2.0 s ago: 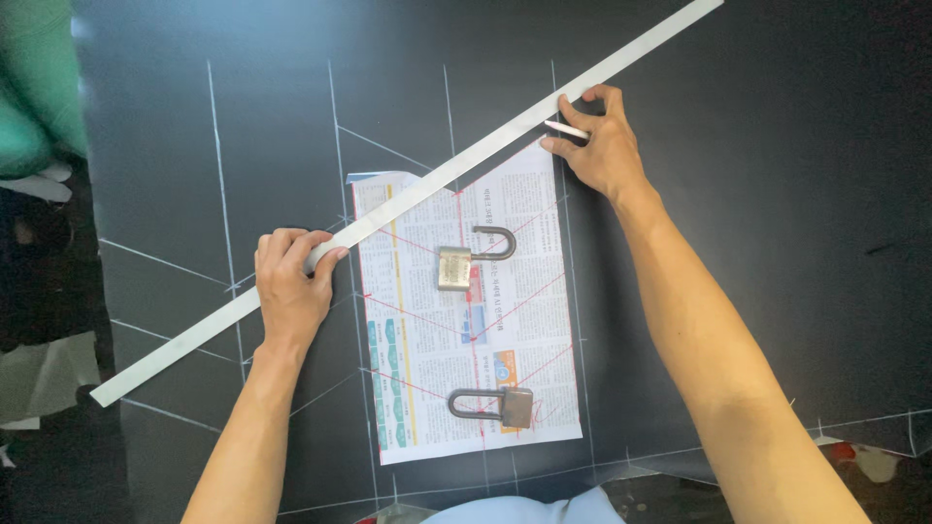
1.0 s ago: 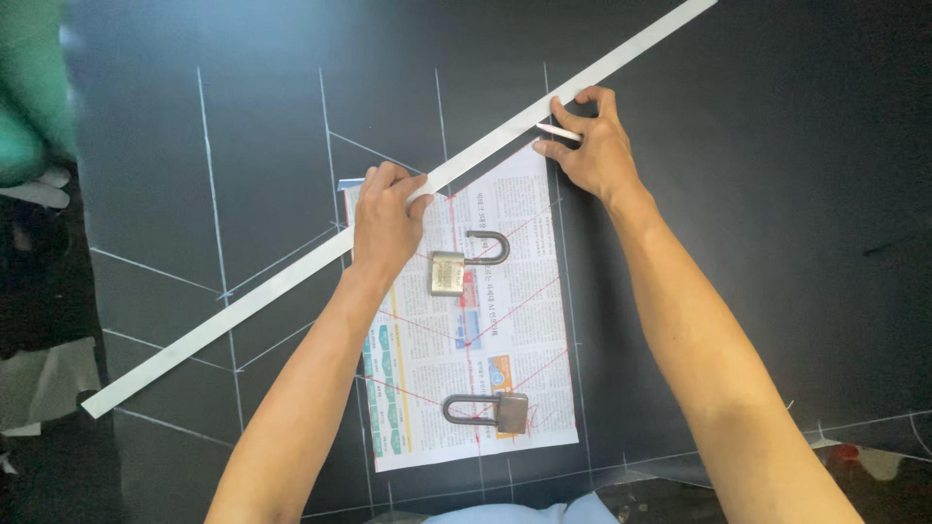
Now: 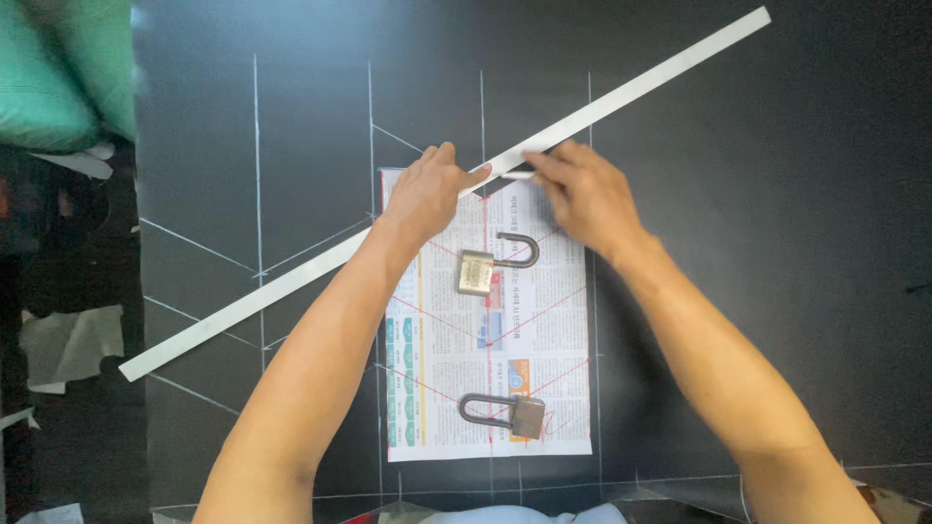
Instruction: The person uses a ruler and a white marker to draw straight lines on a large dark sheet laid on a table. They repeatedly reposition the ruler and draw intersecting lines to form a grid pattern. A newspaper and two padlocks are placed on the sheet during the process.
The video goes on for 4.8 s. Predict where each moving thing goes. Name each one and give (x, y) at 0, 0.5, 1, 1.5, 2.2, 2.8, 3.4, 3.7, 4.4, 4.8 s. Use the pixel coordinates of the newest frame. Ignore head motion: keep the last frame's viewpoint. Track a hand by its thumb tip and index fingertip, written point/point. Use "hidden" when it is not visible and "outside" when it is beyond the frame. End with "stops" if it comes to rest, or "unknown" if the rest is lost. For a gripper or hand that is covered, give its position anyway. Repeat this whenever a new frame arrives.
long white ruler: (446, 194) (444, 194) (433, 201) (437, 196) (386, 202) (625, 219) (812, 206) (794, 197) stops
white marker pencil: (518, 175) (490, 182) (599, 129) (486, 184) (510, 131) (760, 251) (853, 342) (680, 351) (526, 372) (618, 288)
newspaper pattern template: (488, 317) (488, 317) (488, 317) (488, 317) (488, 317) (488, 317) (488, 317) (488, 317) (382, 273) (289, 266)
brass padlock with open shackle: (485, 268) (485, 268) (485, 268) (485, 268) (485, 268) (470, 265) (745, 283) (701, 278) stops
brown padlock with long closed shackle: (508, 415) (508, 415) (508, 415) (508, 415) (508, 415) (508, 415) (508, 415) (508, 415) (468, 363) (573, 280)
left hand: (448, 182)/(490, 166) (444, 189)/(488, 169) (431, 198)/(479, 174) (437, 193)/(481, 174) (441, 221)/(430, 172) (446, 303)/(441, 252) (694, 314)/(690, 262) (488, 296)/(466, 266) (423, 290)/(391, 257) (342, 287)/(300, 247)
right hand: (547, 180)/(533, 158) (518, 192)/(494, 180) (620, 125)/(610, 121) (520, 178)/(492, 172) (513, 134)/(505, 115) (733, 248)/(738, 240) (833, 320)/(849, 314) (654, 334)/(660, 309) (509, 367)/(510, 323) (595, 282)/(618, 251)

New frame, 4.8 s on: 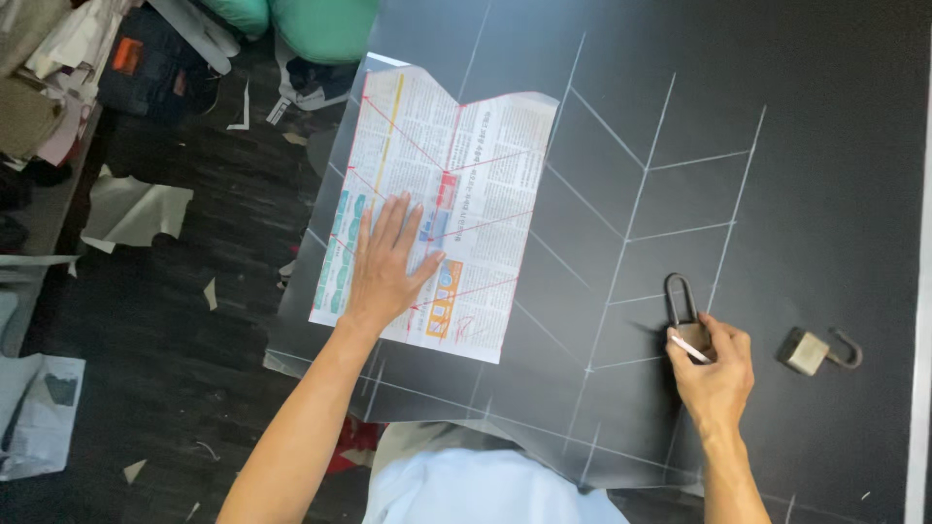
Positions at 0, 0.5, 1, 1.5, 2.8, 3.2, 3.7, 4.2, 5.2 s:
white marker pencil: (690, 349) (661, 350) (495, 242) (525, 214) (546, 212) (543, 214) (547, 211) stops
newspaper pattern template: (435, 221) (424, 260) (437, 232) (440, 241) (435, 242) (432, 242) (433, 240) (436, 236) (440, 236)
left hand: (438, 257)/(417, 208) (439, 247)/(432, 214) (467, 191)/(460, 154) (457, 175)/(435, 125) (452, 177)/(430, 124) (458, 146)/(434, 120) (458, 147)/(429, 99) stops
right hand: (669, 336)/(701, 315) (640, 319)/(657, 306) (493, 230)/(500, 192) (514, 207)/(536, 174) (523, 211)/(571, 175) stops

